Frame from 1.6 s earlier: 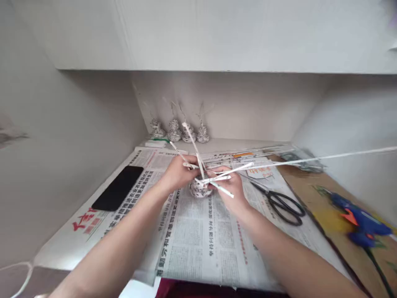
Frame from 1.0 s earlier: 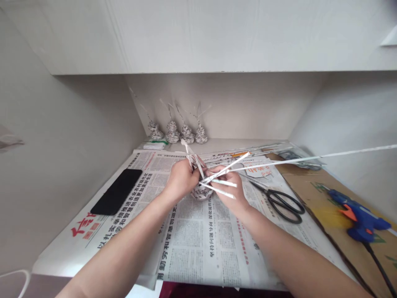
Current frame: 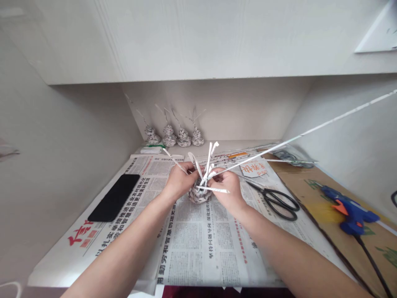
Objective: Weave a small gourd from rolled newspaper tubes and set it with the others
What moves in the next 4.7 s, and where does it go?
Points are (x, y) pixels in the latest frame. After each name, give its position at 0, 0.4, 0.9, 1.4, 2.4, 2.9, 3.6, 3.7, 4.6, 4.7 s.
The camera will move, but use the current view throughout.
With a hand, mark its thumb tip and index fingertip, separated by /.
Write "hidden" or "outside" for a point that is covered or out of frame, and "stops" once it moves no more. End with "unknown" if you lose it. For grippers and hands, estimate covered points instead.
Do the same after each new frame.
right hand: (205, 178)/(205, 178) (206, 174)/(209, 175) (206, 172)/(208, 176) (209, 169)/(213, 176) (205, 168)/(205, 178) (206, 170)/(206, 175) (205, 171)/(206, 176) (206, 170)/(206, 175) (205, 175)/(208, 176) (206, 176)/(209, 176)

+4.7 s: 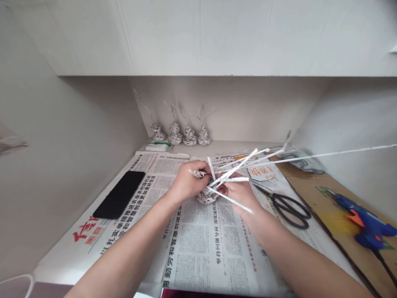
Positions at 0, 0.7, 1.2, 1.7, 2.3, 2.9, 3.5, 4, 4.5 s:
left hand: (208, 176)/(212, 177) (207, 176)/(211, 175) (204, 176)/(208, 175) (207, 173)/(210, 174) (205, 171)/(209, 173) (211, 172)/(210, 170) (202, 166)/(204, 167) (203, 169)/(207, 170) (202, 166)/(205, 166)
right hand: (215, 177)/(218, 178) (214, 178)/(214, 178) (212, 178)/(216, 177) (211, 179)/(216, 176) (213, 175)/(215, 172) (214, 175)/(217, 175) (215, 172)/(216, 181) (213, 176)/(215, 173) (238, 168)/(237, 167)

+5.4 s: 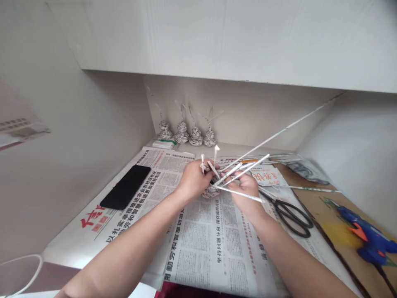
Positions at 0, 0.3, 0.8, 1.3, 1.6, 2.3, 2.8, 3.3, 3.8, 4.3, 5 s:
left hand: (211, 172)/(218, 168) (213, 173)/(219, 169) (214, 175)/(221, 173) (212, 175)/(220, 173) (212, 176)/(219, 174) (213, 176)/(220, 179) (218, 173)/(218, 168) (215, 174)/(221, 170) (214, 173)/(216, 174) (211, 172)/(218, 171) (215, 175)/(222, 169)
right hand: (223, 175)/(221, 171) (227, 175)/(223, 170) (236, 166)/(234, 165) (229, 169)/(228, 166) (223, 172)/(226, 174) (223, 173)/(224, 169) (223, 175)/(227, 172) (222, 175)/(225, 173) (221, 174)/(224, 177) (222, 174)/(222, 175) (224, 174)/(223, 175)

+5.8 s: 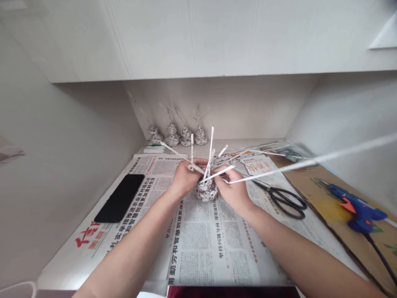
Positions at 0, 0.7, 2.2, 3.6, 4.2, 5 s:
partly woven newspaper gourd with protruding tubes: (207, 190) (205, 187) (199, 182) (203, 182) (206, 183) (205, 184)
left hand: (207, 173)/(211, 164) (205, 167)/(206, 169) (195, 164)/(199, 164) (198, 159)/(200, 166) (202, 165)/(205, 167) (200, 165)/(201, 167)
right hand: (214, 175)/(213, 175) (214, 170)/(215, 173) (210, 165)/(215, 176) (208, 166)/(208, 164) (209, 170)/(210, 169) (212, 170)/(207, 169)

